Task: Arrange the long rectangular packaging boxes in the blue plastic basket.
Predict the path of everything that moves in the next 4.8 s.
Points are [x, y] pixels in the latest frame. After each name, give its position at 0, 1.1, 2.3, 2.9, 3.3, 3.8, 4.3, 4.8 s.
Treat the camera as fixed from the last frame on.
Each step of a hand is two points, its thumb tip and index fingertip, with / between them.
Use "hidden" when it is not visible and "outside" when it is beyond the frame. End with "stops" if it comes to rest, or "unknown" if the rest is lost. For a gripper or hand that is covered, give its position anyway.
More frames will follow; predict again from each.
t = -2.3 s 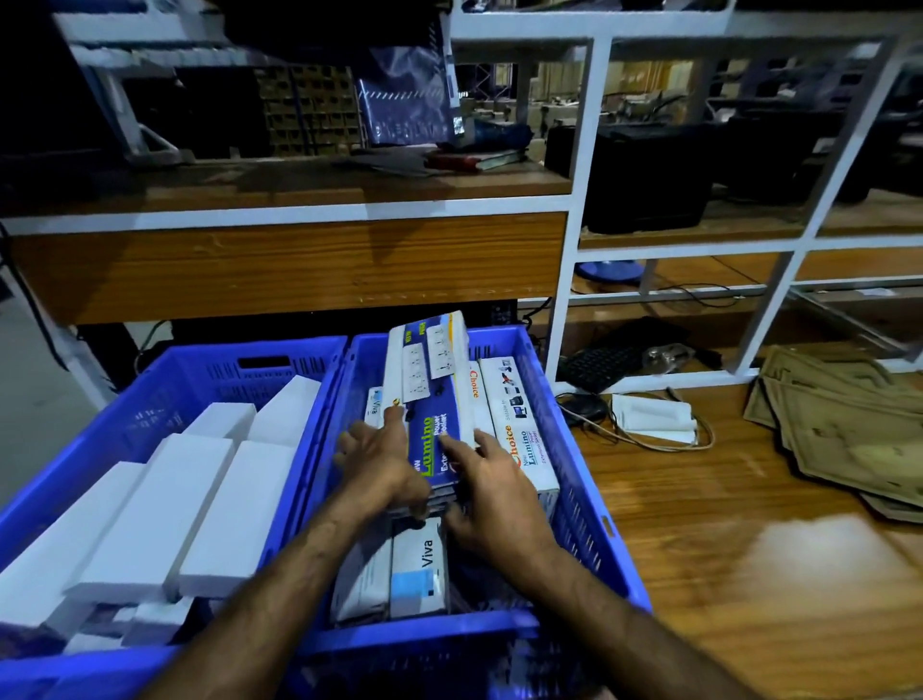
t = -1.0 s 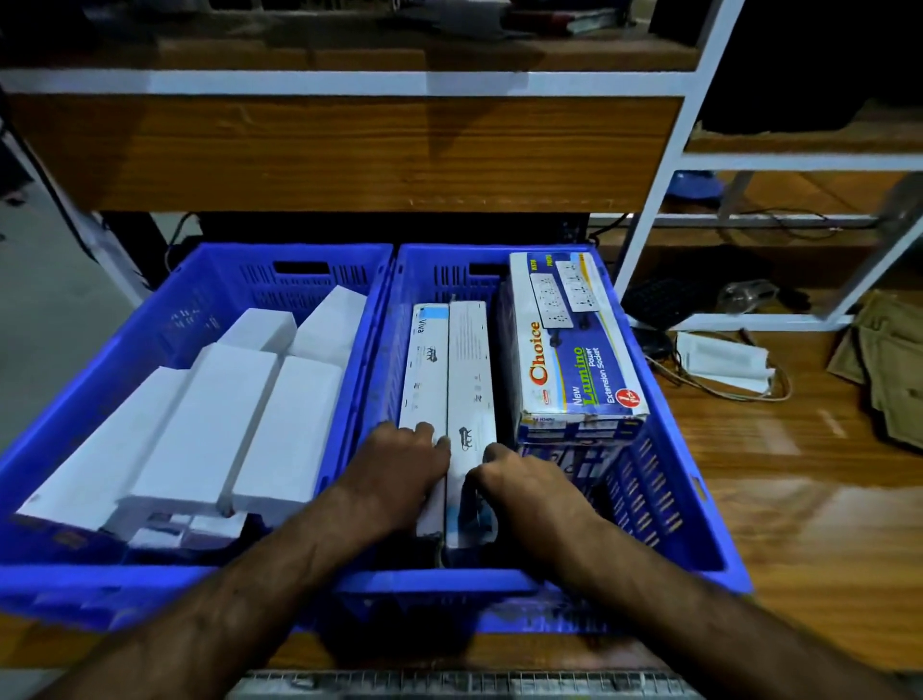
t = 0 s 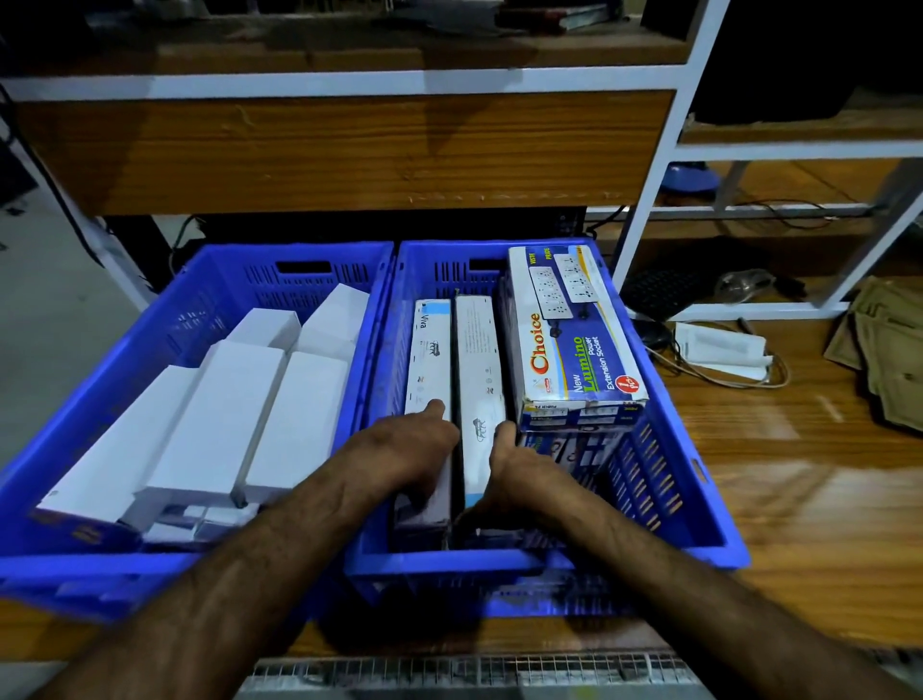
long white Viva box with blue end: [480, 397] [463, 328] [440, 285] [484, 371] [471, 366] [474, 383] [475, 385] [479, 475]
long white Viva box with blue end: [427, 390] [429, 474] [429, 474] [429, 474] [429, 474] [428, 381] [434, 377] [432, 481]
left hand: [407, 496]/[434, 454] [416, 343]/[492, 252] [491, 173]/[406, 106] [501, 361]/[476, 306] [490, 377]/[468, 347] [414, 501]/[442, 426] [439, 483]/[448, 440] [577, 446]/[541, 320]
right hand: [459, 522]/[502, 446] [430, 467]/[492, 358] [485, 208]/[480, 175] [490, 405]/[499, 343] [479, 470]/[494, 389] [487, 459]/[479, 436] [488, 458]/[478, 446] [605, 420]/[611, 366]

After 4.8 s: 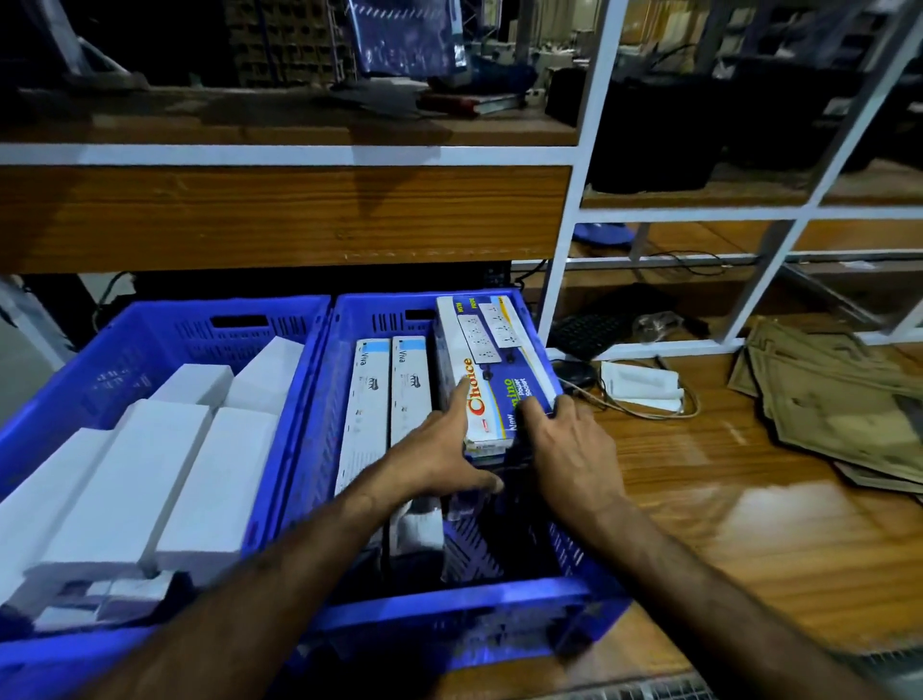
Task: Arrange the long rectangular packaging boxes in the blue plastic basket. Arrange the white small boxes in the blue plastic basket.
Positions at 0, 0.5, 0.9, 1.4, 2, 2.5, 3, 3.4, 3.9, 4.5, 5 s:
blue and white Choice extension socket box: [495, 368] [398, 374] [396, 386] stops
small white box: [268, 374] [268, 374] [268, 374] [268, 374] [268, 374] [268, 374] [268, 374] [268, 374] [268, 374] [268, 374] [256, 352]
small white box: [221, 483] [221, 483] [221, 483] [221, 483] [221, 483] [221, 483] [221, 483] [221, 483] [221, 483] [216, 594] [233, 528]
small white box: [130, 488] [130, 488] [130, 488] [130, 488] [130, 488] [130, 488] [130, 488] [130, 488] [146, 500] [134, 544] [162, 538]
small white box: [40, 505] [40, 505] [40, 505] [40, 505] [40, 505] [40, 505] [40, 505] [40, 505] [78, 543] [44, 580] [37, 544]
left hand: [501, 484]/[464, 366] [392, 480]/[380, 382] [354, 475]/[379, 406] [389, 468]/[418, 396] [436, 439]/[405, 365] [318, 538]/[277, 428] [32, 553]/outside [31, 473]/[20, 398] [64, 444]/[135, 434] [58, 476]/[111, 436] [136, 393]/[143, 378]
right hand: [525, 458]/[528, 406] [419, 467]/[422, 404] [459, 466]/[454, 411] [503, 468]/[485, 439] [462, 440]/[495, 376] [362, 527]/[412, 424] [75, 555]/[141, 441] [51, 470]/[137, 397] [95, 430]/[174, 416] [67, 470]/[170, 441] [180, 383]/[246, 337]

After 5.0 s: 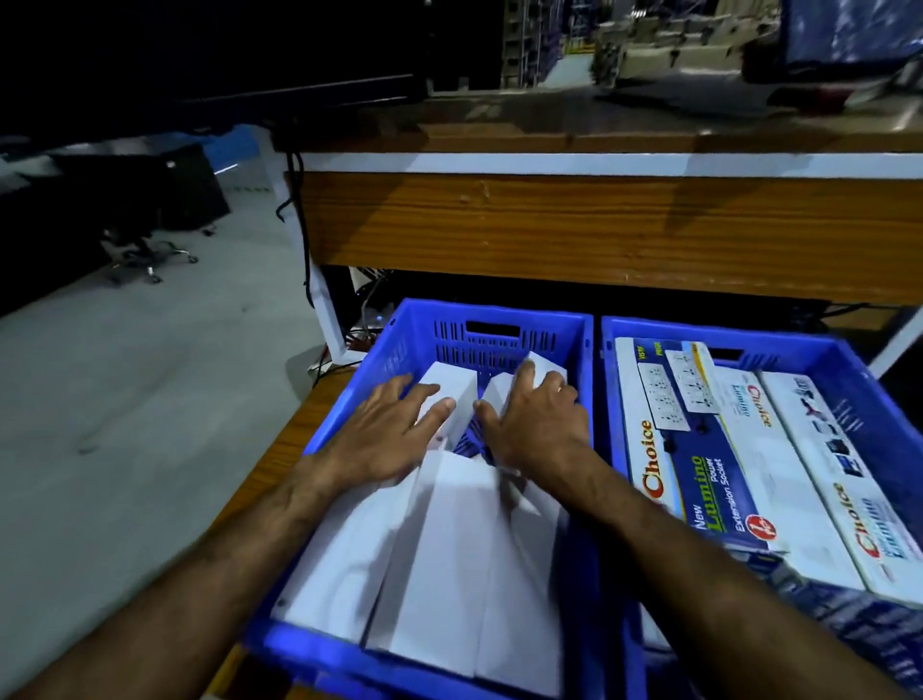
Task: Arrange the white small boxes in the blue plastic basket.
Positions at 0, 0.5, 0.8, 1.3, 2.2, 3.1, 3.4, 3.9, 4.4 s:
small white box: [447, 397] [437, 392] [436, 392] [454, 385] [447, 393] [404, 430] [357, 557] [398, 522] [398, 522]
small white box: hidden hidden hidden hidden hidden hidden [388, 388] [388, 388] [446, 405]
left hand: [450, 405]/[438, 384] [455, 435]/[423, 390] [452, 433]/[423, 389] [440, 432]/[420, 368] [440, 403]/[437, 410] [301, 475]/[348, 369] [292, 588]/[332, 474] [339, 429]/[352, 392] [462, 421]/[452, 417]
right hand: [479, 400]/[535, 358] [488, 420]/[532, 387] [483, 436]/[544, 402] [457, 403]/[468, 361] [446, 411]/[441, 412] [403, 452]/[383, 374] [389, 540]/[317, 479] [394, 429]/[374, 382] [478, 405]/[488, 394]

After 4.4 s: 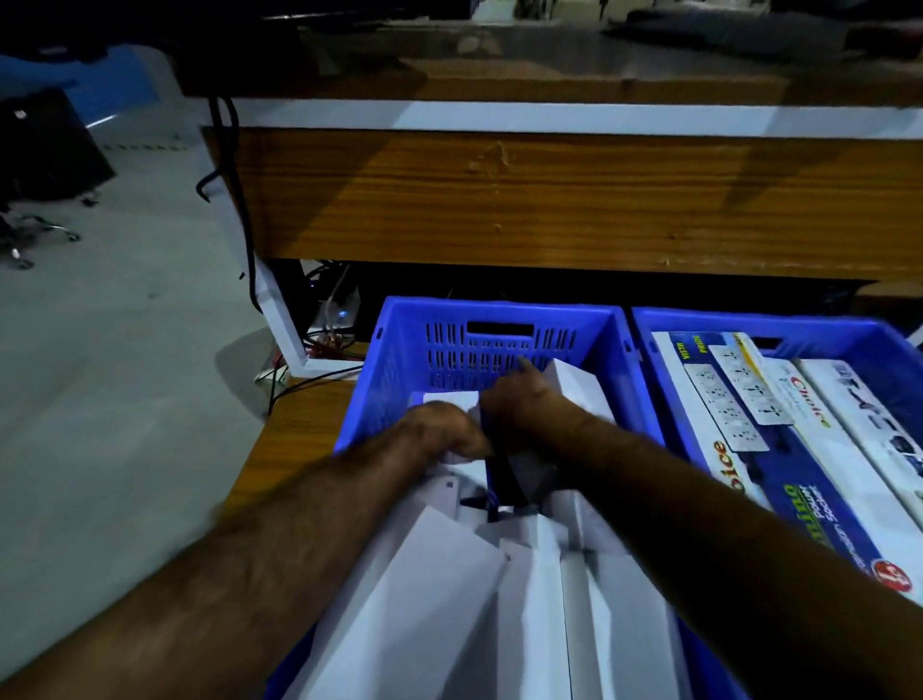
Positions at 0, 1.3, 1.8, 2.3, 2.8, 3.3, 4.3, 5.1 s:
small white box: [459, 433] [466, 407] [456, 402] [453, 405] [452, 408] [446, 429] stops
small white box: [580, 391] [580, 391] [580, 391] [580, 391] [580, 391] [593, 410] [514, 394] [465, 392]
left hand: [482, 451]/[464, 442] [431, 415]/[450, 374] [421, 401]/[432, 383] [423, 389]/[425, 386] [443, 383]/[445, 376] [498, 403]/[531, 347] [494, 424]/[507, 357] [430, 405]/[442, 368]

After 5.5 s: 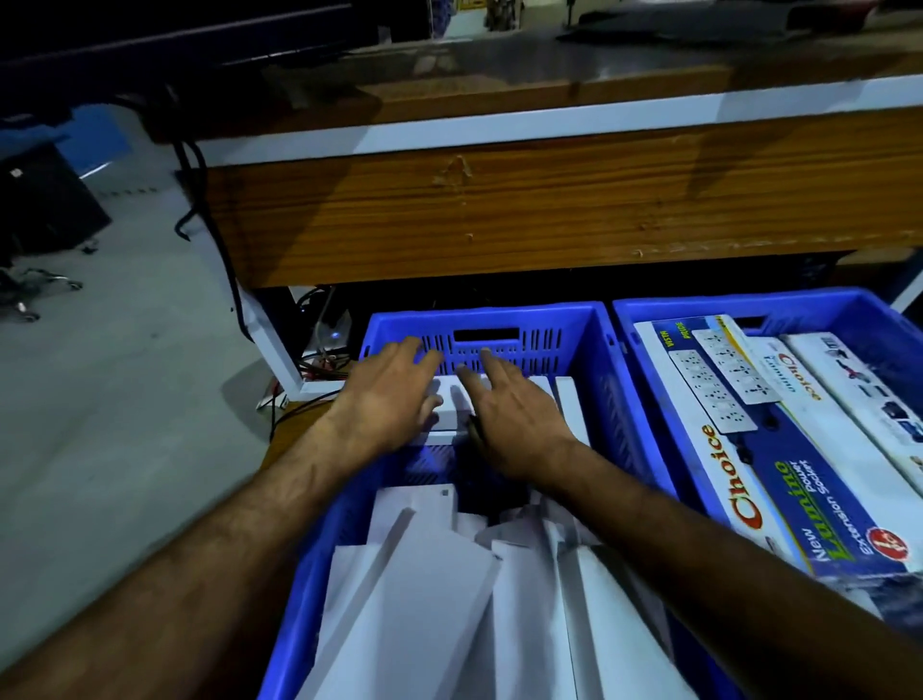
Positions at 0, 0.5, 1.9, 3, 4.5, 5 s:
small white box: [415, 609] [396, 666] [462, 386] [447, 417] stops
small white box: [613, 628] [613, 628] [613, 628] [616, 601] [468, 379] [451, 359]
left hand: [441, 392]/[436, 355] [423, 657]/[354, 540] [428, 424]/[439, 358] [562, 653]/[667, 577] [456, 423]/[433, 335] [446, 387]/[422, 322]
right hand: [467, 416]/[467, 356] [448, 621]/[391, 499] [489, 404]/[484, 368] outside [484, 422]/[512, 352] [468, 382]/[479, 337]

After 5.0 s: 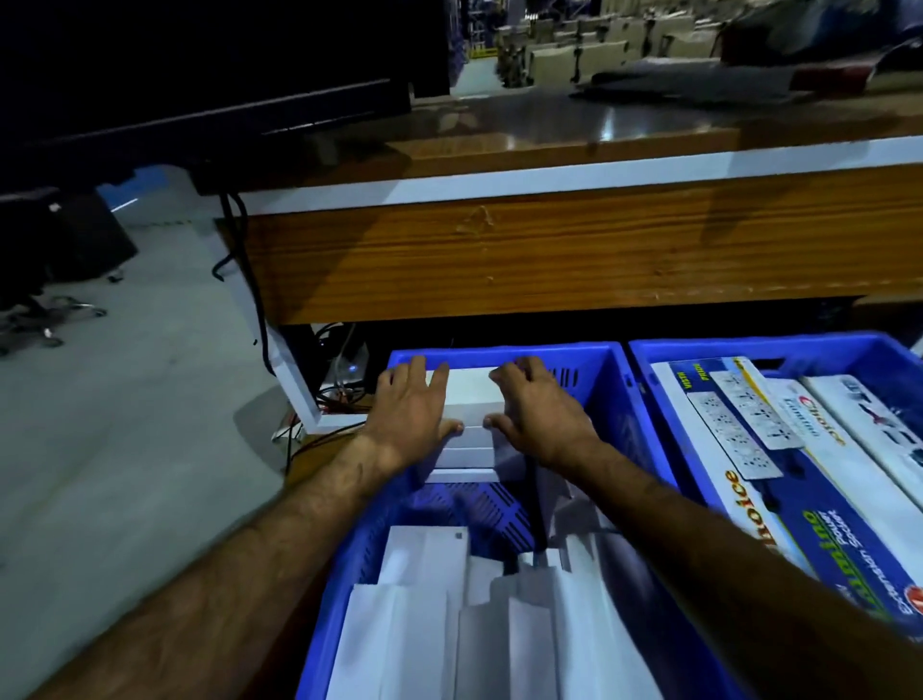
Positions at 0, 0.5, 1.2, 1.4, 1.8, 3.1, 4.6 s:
small white box: [519, 642] [519, 642] [519, 642] [519, 642] outside [495, 488] [469, 541]
left hand: [464, 424]/[441, 358] [463, 470]/[443, 426] [473, 550]/[452, 563] [475, 532]/[462, 552] outside/[511, 611] [463, 536]/[470, 435] [462, 576]/[450, 508]
right hand: [487, 420]/[497, 375] [486, 473]/[488, 436] [484, 567]/[512, 572] [489, 551]/[523, 587] outside/[517, 603] [524, 547]/[517, 440] [482, 589]/[479, 496]

